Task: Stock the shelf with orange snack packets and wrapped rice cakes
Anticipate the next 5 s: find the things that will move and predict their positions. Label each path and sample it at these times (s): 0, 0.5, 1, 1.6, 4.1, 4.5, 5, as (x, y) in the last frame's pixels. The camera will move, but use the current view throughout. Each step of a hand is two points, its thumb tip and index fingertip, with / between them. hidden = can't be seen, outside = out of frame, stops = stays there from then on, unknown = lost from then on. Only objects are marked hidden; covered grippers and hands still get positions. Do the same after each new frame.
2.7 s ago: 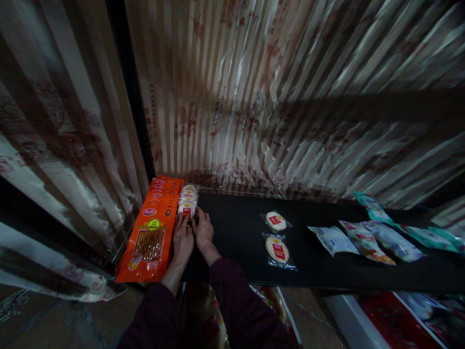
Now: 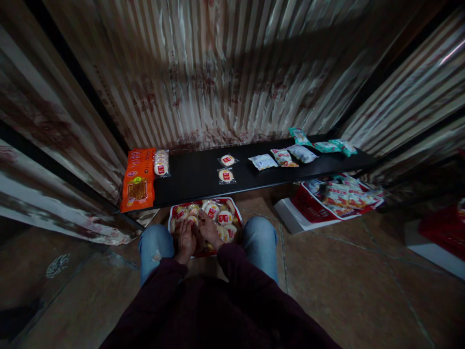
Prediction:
wrapped round rice cake with red label: (192, 220) (192, 220) (196, 219) (204, 220) (198, 209) (199, 211) (200, 206)
left hand: (190, 235)/(193, 222) (192, 229)/(192, 219) (195, 227)/(195, 218) (197, 222)/(196, 216) (192, 210)/(196, 207) (195, 211)/(198, 209) (199, 208)/(199, 208)
right hand: (199, 223)/(195, 214) (197, 222)/(197, 220) (205, 213)/(203, 212) (213, 208)/(211, 212) (207, 215)/(206, 206) (208, 217)/(202, 209) (200, 216)/(200, 206)

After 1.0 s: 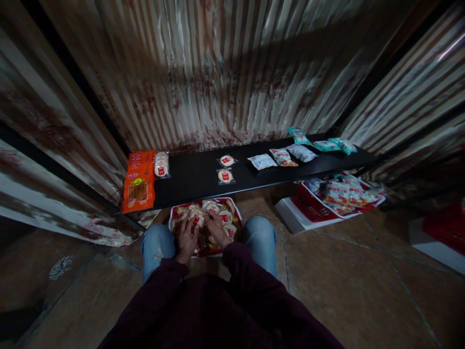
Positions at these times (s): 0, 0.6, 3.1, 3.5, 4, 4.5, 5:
wrapped round rice cake with red label: (195, 219) (204, 219) (197, 209) (198, 211) (199, 205) stops
left hand: (195, 226)/(194, 218) (196, 222)/(195, 216) (191, 210)/(195, 207) (194, 210)/(197, 209) (197, 207)/(198, 208) (199, 213)/(197, 208) (196, 212)/(192, 203)
right hand: (204, 213)/(202, 212) (212, 208)/(210, 211) (206, 214)/(205, 206) (207, 217)/(201, 208) (199, 215)/(199, 205) (207, 210)/(204, 205) (204, 207)/(203, 200)

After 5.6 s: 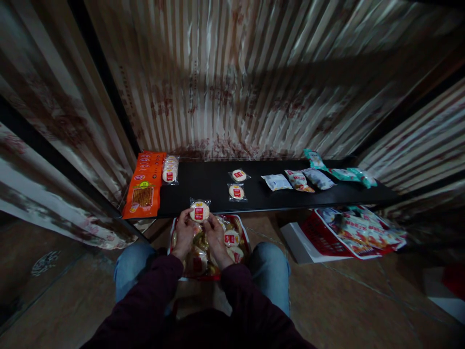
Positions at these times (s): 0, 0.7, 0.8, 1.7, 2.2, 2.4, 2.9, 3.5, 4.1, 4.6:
wrapped round rice cake with red label: (199, 212) (190, 198) (189, 196) (177, 183) (174, 181) (173, 180) (173, 179) stops
left hand: (193, 219)/(193, 210) (181, 206)/(184, 196) (180, 204)/(183, 194) (172, 191)/(172, 181) stops
right hand: (204, 221)/(204, 212) (196, 207)/(196, 199) (195, 205)/(195, 196) (183, 191)/(182, 184) (180, 188)/(179, 181) stops

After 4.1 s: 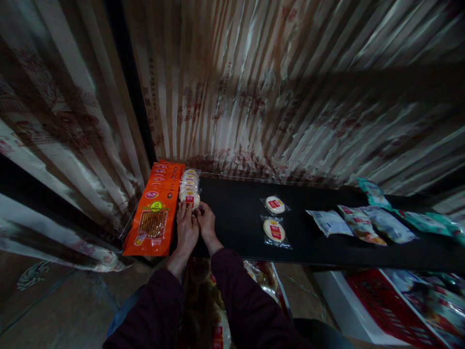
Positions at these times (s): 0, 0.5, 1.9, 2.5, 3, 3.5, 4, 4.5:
left hand: (192, 216)/(191, 203) (190, 216)/(192, 203) (192, 217)/(194, 205) (203, 229)/(209, 221) (220, 272)/(225, 252) (230, 316)/(234, 292) (231, 335)/(235, 311) (227, 337)/(235, 302)
right hand: (198, 211)/(196, 204) (198, 211)/(196, 202) (201, 214)/(199, 203) (211, 229)/(205, 222) (228, 267)/(220, 249) (251, 320)/(242, 298) (254, 333)/(251, 311) (254, 336)/(247, 313)

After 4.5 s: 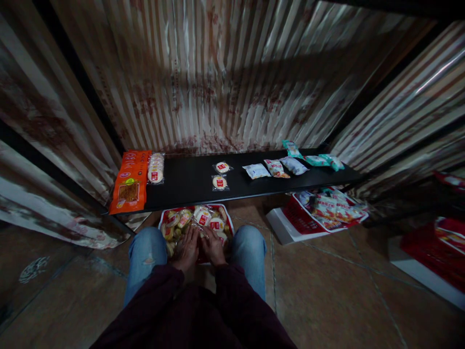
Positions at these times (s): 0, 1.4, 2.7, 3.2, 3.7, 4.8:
wrapped round rice cake with red label: (203, 218) (202, 226) (200, 227) (199, 225) (191, 220) (189, 221)
left hand: (193, 248)/(197, 229) (193, 224)/(192, 224) (192, 234)/(191, 225) (195, 232)/(195, 228) (194, 227)/(192, 222) unknown
right hand: (205, 238)/(202, 229) (209, 228)/(208, 225) (205, 231)/(203, 227) (203, 232)/(202, 224) (195, 235)/(193, 229) (194, 231)/(193, 223)

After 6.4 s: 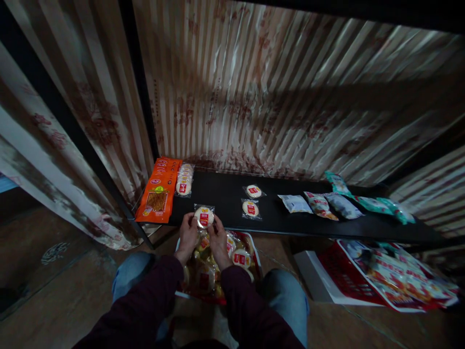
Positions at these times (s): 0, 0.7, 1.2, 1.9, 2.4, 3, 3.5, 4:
wrapped round rice cake with red label: (203, 217) (191, 198) (188, 192) (186, 191) (186, 190) (184, 190) stops
left hand: (197, 217)/(196, 216) (183, 200)/(185, 196) (183, 198)/(181, 189) (184, 198)/(182, 190) (185, 199)/(184, 189) (184, 199)/(185, 191) (186, 200)/(188, 192) (199, 222)/(206, 218)
right hand: (209, 223)/(212, 214) (198, 203)/(198, 197) (194, 198)/(194, 193) (193, 195)/(192, 190) (192, 196)/(191, 191) (189, 197)/(190, 192) (192, 202)/(194, 192) (206, 227)/(202, 218)

